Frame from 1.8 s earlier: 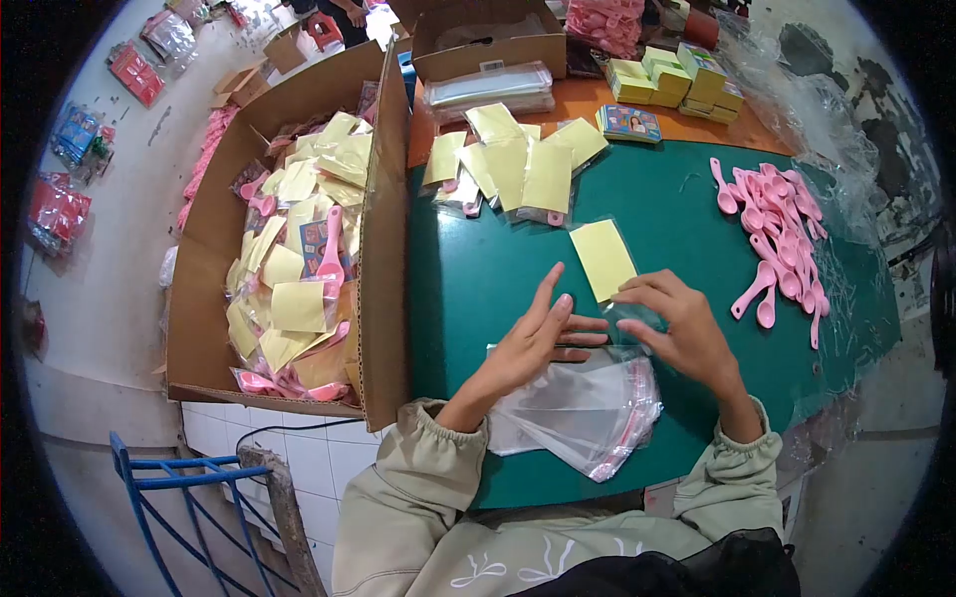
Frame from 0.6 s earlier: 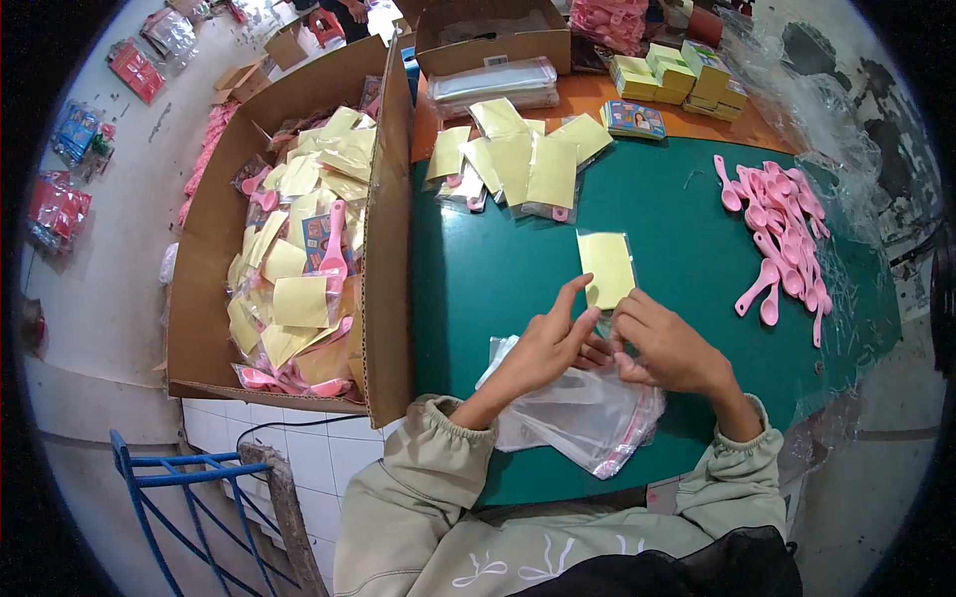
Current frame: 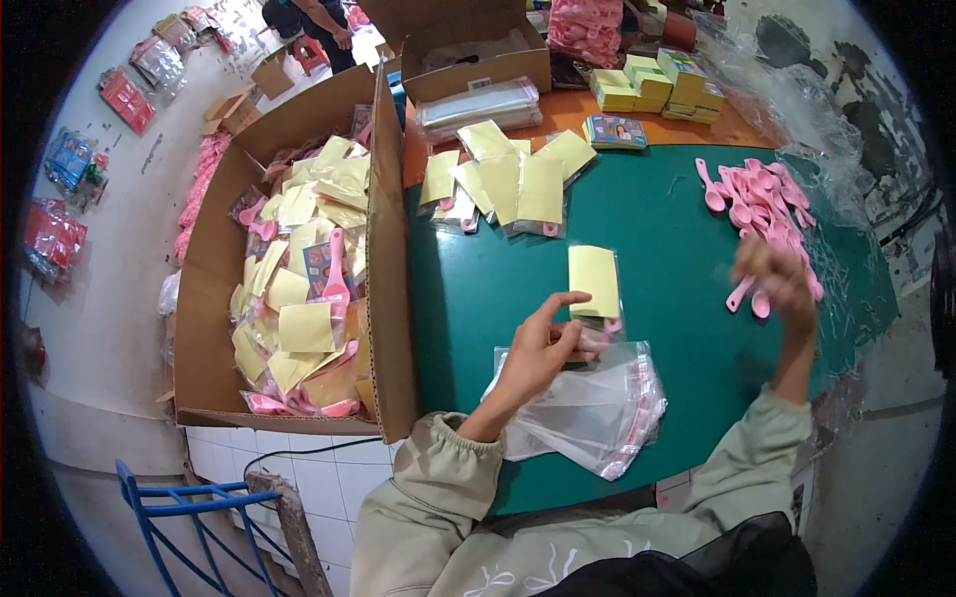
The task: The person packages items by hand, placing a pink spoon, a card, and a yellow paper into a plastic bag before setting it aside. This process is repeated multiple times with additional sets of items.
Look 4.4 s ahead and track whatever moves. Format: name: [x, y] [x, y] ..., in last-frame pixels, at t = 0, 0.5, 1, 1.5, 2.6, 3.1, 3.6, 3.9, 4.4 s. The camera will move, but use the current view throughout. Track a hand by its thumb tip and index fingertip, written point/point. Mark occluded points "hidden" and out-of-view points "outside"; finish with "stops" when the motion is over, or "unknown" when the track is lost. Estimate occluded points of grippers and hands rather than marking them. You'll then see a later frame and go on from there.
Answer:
clear packet with yellow card and pink spoon: [595, 290] [597, 284] [590, 278] [588, 281] [516, 218] stops
clear plastic bag: hidden hidden hidden hidden [614, 354] [608, 349] [609, 332] [619, 322] [622, 335]
pink plastic spoon: [739, 294] [739, 294] [739, 294] [739, 294] [730, 261] [657, 312] [673, 278] [671, 276] [662, 288]
left hand: [579, 324]/[585, 299] [585, 314]/[596, 308] [588, 331]/[581, 320] [584, 320]/[569, 318] [614, 359]/[618, 329] [599, 329]/[593, 319] [602, 317]/[592, 299] [610, 321]/[602, 299] [613, 327]/[606, 303]
right hand: [754, 280]/[756, 280] [684, 305]/[686, 269] [631, 312]/[632, 304] [622, 299]/[625, 296] [725, 286]/[729, 251] [679, 316]/[669, 306] [702, 262]/[714, 240] [697, 261]/[712, 243] [691, 274]/[710, 252]

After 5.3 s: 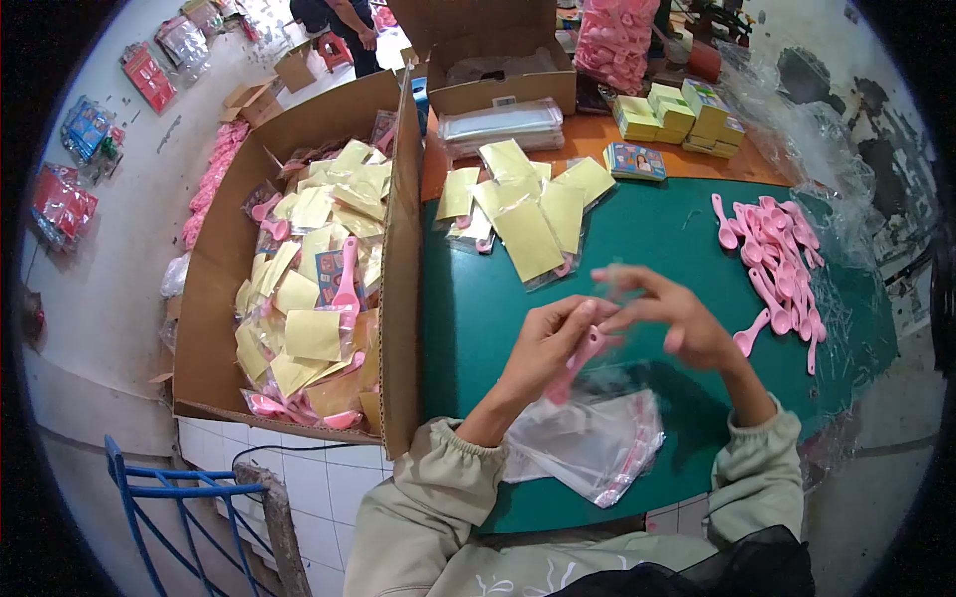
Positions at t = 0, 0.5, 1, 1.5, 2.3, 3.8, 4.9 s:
clear plastic bag: [586, 340] [582, 320] [584, 328] [589, 333] [592, 342] [642, 301] [611, 305]
pink plastic spoon: [577, 363] [562, 350] [569, 363] [568, 370] [573, 367] [630, 303] hidden
picture card with yellow back: [638, 161] [642, 158] [652, 274] [664, 319] [662, 310] [634, 289] [616, 289]
left hand: [593, 301]/[616, 313] [560, 285]/[589, 287] [582, 293]/[605, 299] [595, 302]/[614, 311] [596, 301]/[613, 314] [578, 313]/[563, 271] [609, 384]/[594, 294]
right hand: [672, 330]/[622, 303] [664, 154]/[674, 160] [694, 255]/[685, 241] [706, 286]/[700, 273] [704, 295]/[699, 282] [663, 302]/[671, 291] [601, 365]/[607, 350]

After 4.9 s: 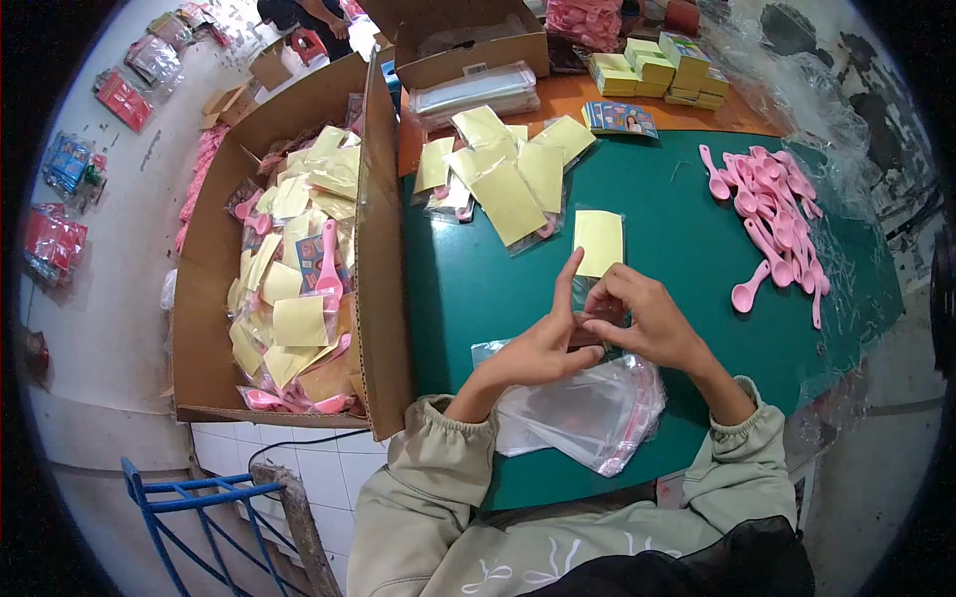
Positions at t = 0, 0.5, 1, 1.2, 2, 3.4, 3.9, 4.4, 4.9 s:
clear plastic bag: [597, 261] [593, 271] [596, 275] [601, 273] [616, 268] [597, 263] [514, 191] stops
pink plastic spoon: hidden hidden [609, 294] [616, 288] [637, 276] [620, 292] [541, 219] stops
picture card with yellow back: [599, 243] [591, 255] [591, 254] [593, 252] [603, 249] [594, 255] [510, 185] stops
clear plastic bag: hidden hidden hidden hidden hidden [594, 342] [602, 340] [596, 317] [590, 307]
pink plastic spoon: [750, 287] [750, 287] [750, 287] [750, 287] [750, 287] [750, 287] [739, 276] [673, 258] [617, 250]
left hand: [602, 346]/[578, 251] [578, 302]/[574, 260] [579, 305]/[593, 282] [586, 298]/[600, 283] [607, 315]/[596, 289] [589, 304]/[580, 273] [599, 336]/[598, 299] [590, 303]/[582, 285] [588, 301]/[581, 278]
right hand: [591, 325]/[597, 309] [591, 358]/[595, 343] [798, 243]/[795, 236] [741, 270]/[740, 232] [646, 297]/[653, 284] [632, 283]/[623, 264] [757, 291]/[755, 273] [703, 236]/[698, 223] [647, 206]/[646, 204]

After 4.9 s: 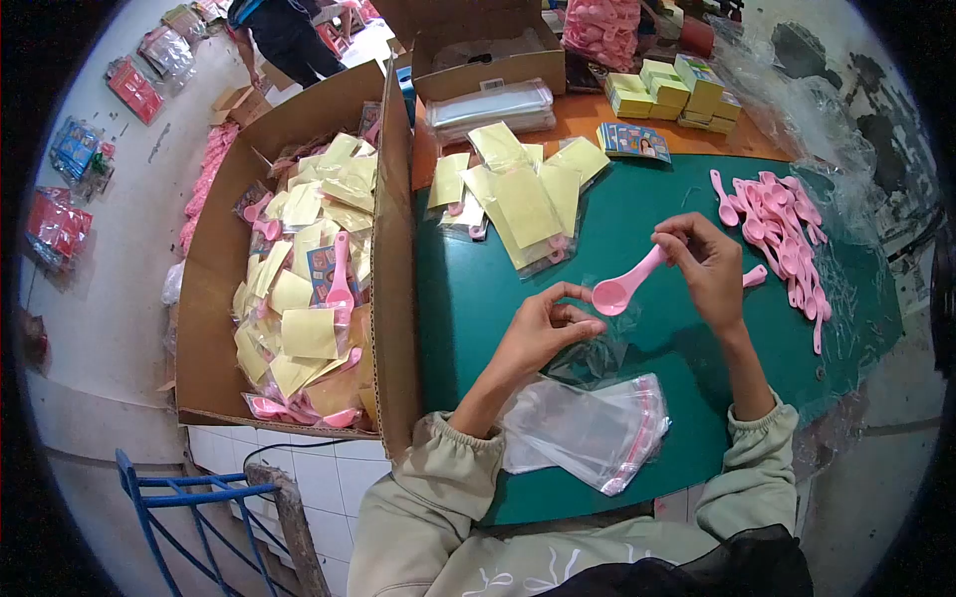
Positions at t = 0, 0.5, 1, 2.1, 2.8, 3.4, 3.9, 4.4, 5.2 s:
clear plastic bag: [600, 331] [606, 335] [604, 309] [591, 308] [588, 344] [611, 365] [624, 332] [629, 325] [626, 282]
pink plastic spoon: [630, 279] [621, 312] [604, 315] [568, 343] [575, 364] [583, 384] [612, 349] [616, 339] hidden
picture card with yellow back: hidden hidden [631, 141] [654, 150] [644, 295] [636, 348] [613, 325] [614, 313] [630, 268]
picture card with yellow back: hidden hidden hidden [638, 151] [650, 176] stops
left hand: [599, 327]/[592, 303] [604, 323]/[602, 295] [586, 302]/[594, 313] [570, 279]/[586, 286] [586, 304]/[598, 319] [623, 335]/[627, 316] [589, 350]/[585, 288] [589, 338]/[581, 282] [587, 336]/[576, 287]
right hand: [661, 237]/[660, 235] [641, 270]/[642, 261] [639, 274]/[636, 262] [671, 141]/[680, 135] [680, 260]/[684, 245] [645, 347]/[659, 316] [649, 320]/[675, 317] [655, 317]/[664, 319] [610, 348]/[614, 332]

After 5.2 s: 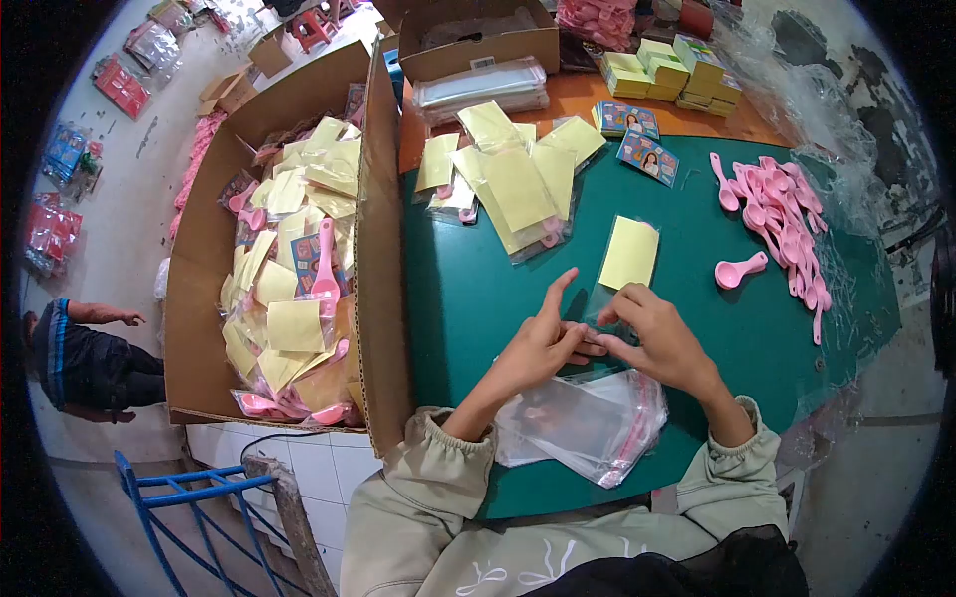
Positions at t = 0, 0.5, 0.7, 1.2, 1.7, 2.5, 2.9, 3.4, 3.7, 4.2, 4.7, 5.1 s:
clear plastic bag: [624, 269] [616, 288] [606, 297] [604, 301] [611, 294] [606, 284] [605, 284] [509, 181] stops
picture card with yellow back: [629, 254] [618, 279] [606, 286] [601, 278] [607, 272] [603, 276] [602, 277] [508, 173] stops
clear plastic bag: hidden hidden hidden hidden hidden hidden hidden [617, 392] [623, 367] [616, 353] [609, 337] [619, 325]
pink plastic spoon: [738, 270] [738, 270] [738, 270] [738, 270] [738, 270] [738, 270] [738, 270] [734, 258] [741, 247] [684, 337] [671, 305] [661, 311]
left hand: [583, 325]/[571, 273] [589, 322]/[583, 280] [586, 331]/[577, 268] [593, 330]/[611, 312] [584, 335]/[595, 317] [596, 318]/[581, 304] [600, 324]/[592, 288] [608, 418]/[619, 382] [613, 376]/[602, 360] [613, 360]/[620, 339] [603, 332]/[601, 306] [616, 332]/[616, 305]
right hand: [608, 338]/[612, 321] [589, 371]/[598, 357] [597, 394]/[606, 379] [807, 254]/[813, 232] [642, 330]/[646, 315] [642, 301]/[648, 296] [643, 305]/[635, 280] [752, 277]/[748, 261] [759, 263]/[758, 246] [696, 292]/[697, 270] [698, 267]/[703, 251] [689, 281]/[702, 260]

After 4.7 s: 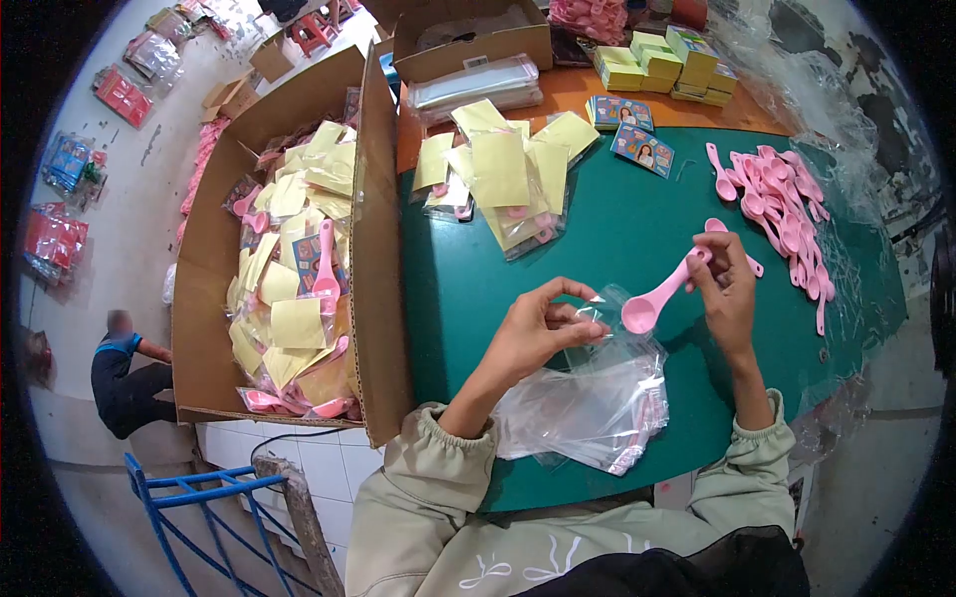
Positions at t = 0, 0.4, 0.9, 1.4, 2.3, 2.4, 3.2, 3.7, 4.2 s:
clear plastic bag: [602, 328] [613, 317] [601, 296] [593, 282] [620, 324] [621, 328] [641, 273] [602, 263] [603, 264]
pink plastic spoon: [662, 294] [649, 300] [592, 316] [563, 320] [598, 345] [597, 350] [620, 271] hidden hidden
picture card with yellow back: [642, 149] [642, 149] [642, 149] [640, 163] [632, 313] [627, 324] [633, 259] [605, 243] [603, 247]
left hand: [596, 324]/[594, 298] [608, 323]/[609, 296] [610, 255]/[629, 266] [574, 245]/[597, 256] [619, 307]/[608, 241] [610, 310]/[597, 235] [563, 294]/[543, 240] [565, 315]/[559, 271] [569, 312]/[573, 278]
right hand: [691, 257]/[696, 240] [681, 270]/[694, 249] [688, 293]/[646, 269] [658, 169]/[665, 153] [636, 317]/[641, 295] [635, 325]/[643, 306] [657, 276]/[675, 272] [598, 331]/[598, 312] [589, 336]/[597, 325]

